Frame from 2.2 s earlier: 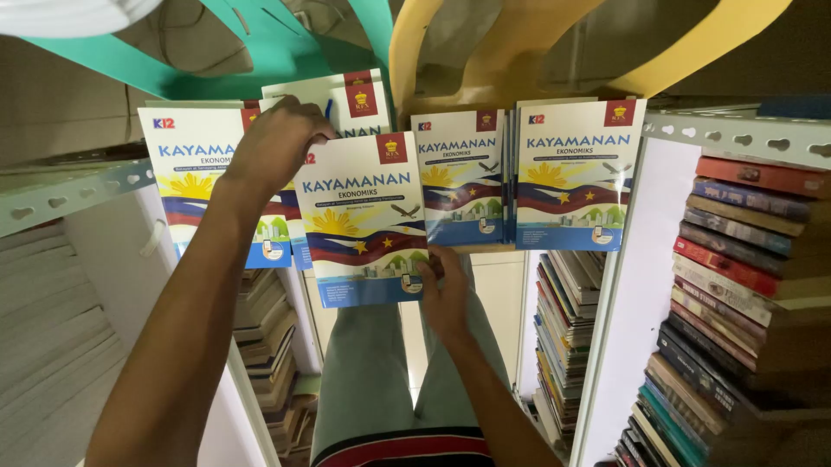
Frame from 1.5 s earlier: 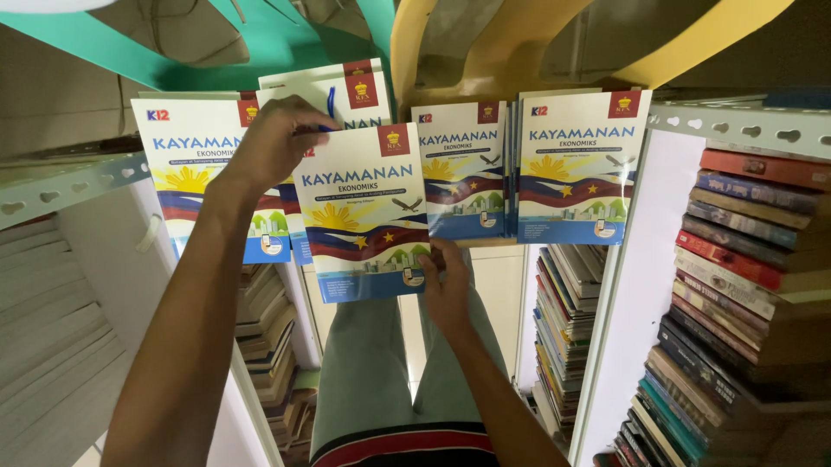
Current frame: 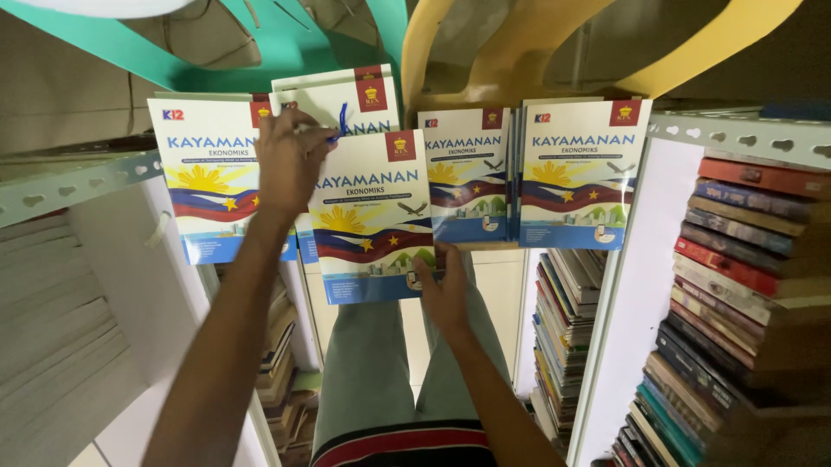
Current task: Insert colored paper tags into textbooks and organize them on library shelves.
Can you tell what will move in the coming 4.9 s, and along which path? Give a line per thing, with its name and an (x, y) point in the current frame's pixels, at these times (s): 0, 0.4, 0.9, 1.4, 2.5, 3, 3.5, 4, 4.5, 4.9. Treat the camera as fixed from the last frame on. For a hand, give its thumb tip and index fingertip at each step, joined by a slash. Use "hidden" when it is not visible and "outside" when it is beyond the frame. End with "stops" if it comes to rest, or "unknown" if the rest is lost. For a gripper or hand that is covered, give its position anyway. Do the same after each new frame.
Kayamanan Ekonomiks textbook: (373, 218) (378, 266) (448, 457) outside outside outside outside hidden hidden hidden
tag with blue yarn: (340, 123) (434, 356) outside outside outside outside hidden hidden hidden hidden
left hand: (332, 146)/(332, 131) (354, 286)/(303, 270) (405, 453)/(415, 424) outside outside outside outside outside outside outside
right hand: (418, 259)/(428, 246) (418, 326)/(427, 308) outside outside outside outside outside outside outside outside

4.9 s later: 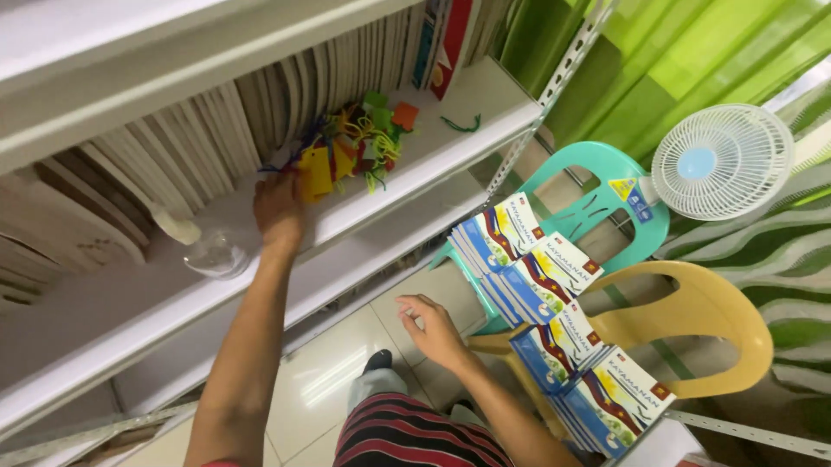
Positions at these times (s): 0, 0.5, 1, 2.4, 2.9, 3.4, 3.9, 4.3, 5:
Kayamanan Ekonomiks textbook: (551, 276) (551, 276) (551, 276) (546, 288) (552, 294) (555, 291) (556, 291) (562, 287) (563, 288)
red paper tag with blue yarn: (376, 217) (467, 262) (519, 373) (507, 331) (529, 345) (589, 264) (559, 272) (567, 270) (575, 269)
left hand: (300, 183)/(292, 171) (475, 273)/(480, 265) (523, 384)/(520, 369) (532, 305)/(513, 276) (542, 297)/(553, 260) (552, 287)/(563, 259) (563, 273)/(565, 256) (571, 264)/(575, 247) (572, 266)/(572, 249)
right hand: (404, 317)/(397, 299) (485, 264)/(480, 253) (555, 372)/(554, 368) (537, 328)/(538, 330) (564, 348)/(561, 343) (620, 261)/(619, 261) (579, 268)/(576, 265) (593, 263)/(588, 257) (603, 258)/(601, 251)

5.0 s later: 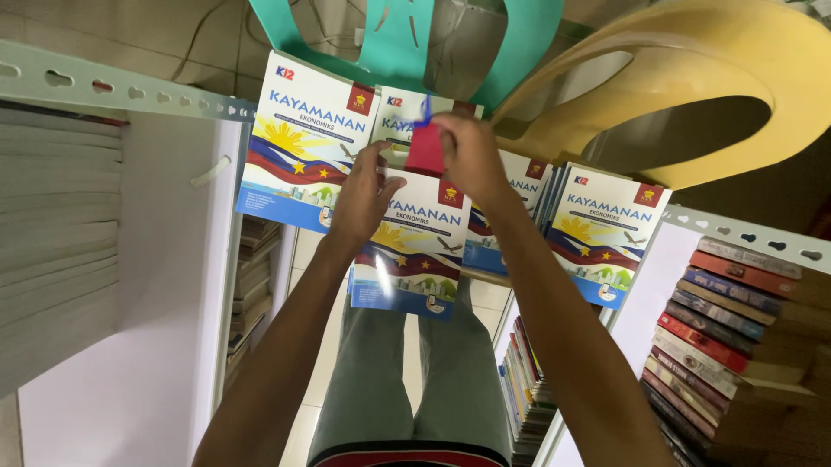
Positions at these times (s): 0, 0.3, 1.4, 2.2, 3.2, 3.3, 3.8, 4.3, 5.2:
Kayamanan Ekonomiks textbook: (413, 243) (413, 242) (416, 242) (404, 257) outside outside outside outside outside
red paper tag with blue yarn: (426, 147) (408, 165) (419, 163) hidden outside outside hidden hidden hidden
left hand: (405, 182)/(387, 143) (405, 181)/(392, 150) (393, 221)/(354, 186) (363, 269)/(346, 246) outside outside outside outside outside
right hand: (445, 127)/(434, 115) (422, 169)/(411, 163) (445, 272)/(454, 260) (433, 282)/(426, 288) outside outside outside outside outside

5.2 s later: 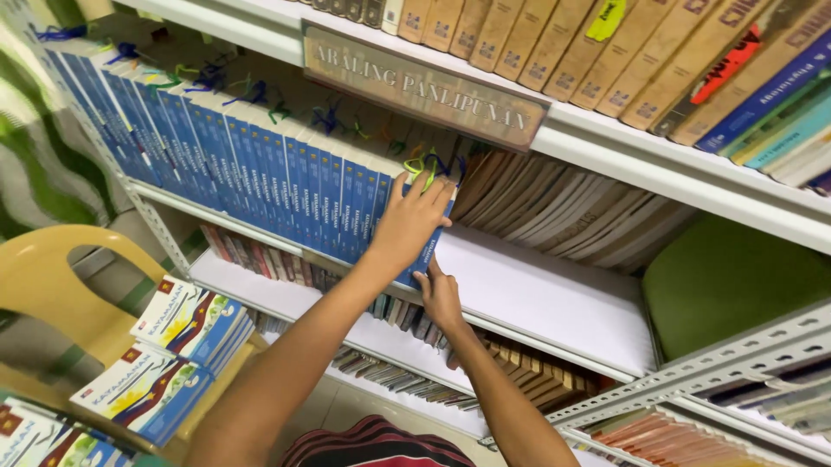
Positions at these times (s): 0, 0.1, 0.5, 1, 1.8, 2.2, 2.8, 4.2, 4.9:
Kayamanan Ekonomiks textbook: (432, 233) (433, 233) (438, 211) hidden hidden hidden hidden hidden hidden
Kayamanan Ekonomiks textbook: (45, 444) (45, 444) (45, 444) (45, 444) (45, 444) (45, 444) (45, 444) (89, 447) (89, 444)
left hand: (447, 225)/(449, 182) (448, 225)/(448, 183) (418, 257)/(409, 215) outside/(156, 466) outside outside outside outside outside
right hand: (418, 273)/(428, 243) (415, 274)/(426, 244) (436, 295)/(432, 287) (228, 433)/(223, 435) outside outside outside outside outside

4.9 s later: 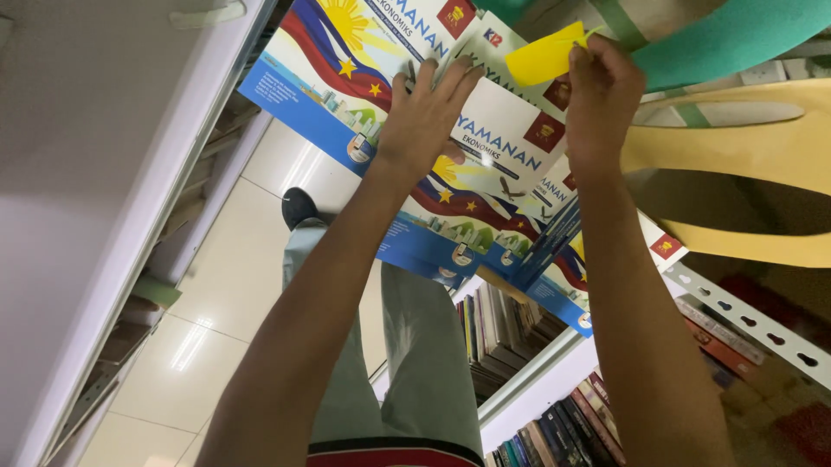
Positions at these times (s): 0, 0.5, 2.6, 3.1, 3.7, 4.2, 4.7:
Kayamanan Ekonomiks textbook: (467, 182) (462, 183) outside outside outside outside outside
yellow paper tag with green yarn: (545, 54) (483, 87) hidden hidden hidden outside outside
left hand: (456, 163)/(474, 68) (460, 166)/(457, 73) outside unknown
right hand: (577, 53)/(575, 44) (488, 106)/(483, 86) unknown

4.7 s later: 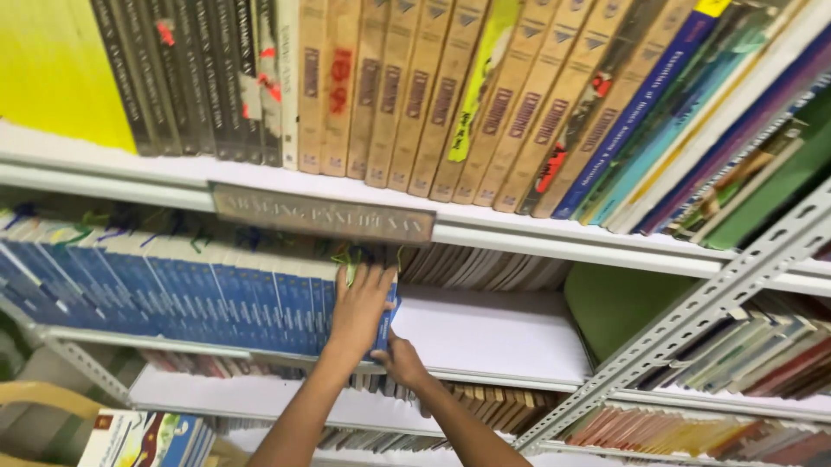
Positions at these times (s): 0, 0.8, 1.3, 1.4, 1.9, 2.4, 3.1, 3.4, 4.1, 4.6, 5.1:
Kayamanan Ekonomiks textbook: (388, 315) (388, 328) (391, 329) (391, 328) (391, 330) (393, 332) hidden hidden hidden hidden hidden
left hand: (389, 306)/(391, 268) (394, 313)/(396, 278) (393, 310)/(395, 278) (393, 311)/(395, 278) (392, 311)/(393, 281) (385, 335)/(386, 299) outside outside outside unknown
right hand: (372, 354)/(378, 325) (373, 362)/(388, 318) (380, 360)/(390, 318) (378, 361)/(389, 321) (376, 361)/(391, 325) (392, 398)/(398, 368) outside outside outside unknown

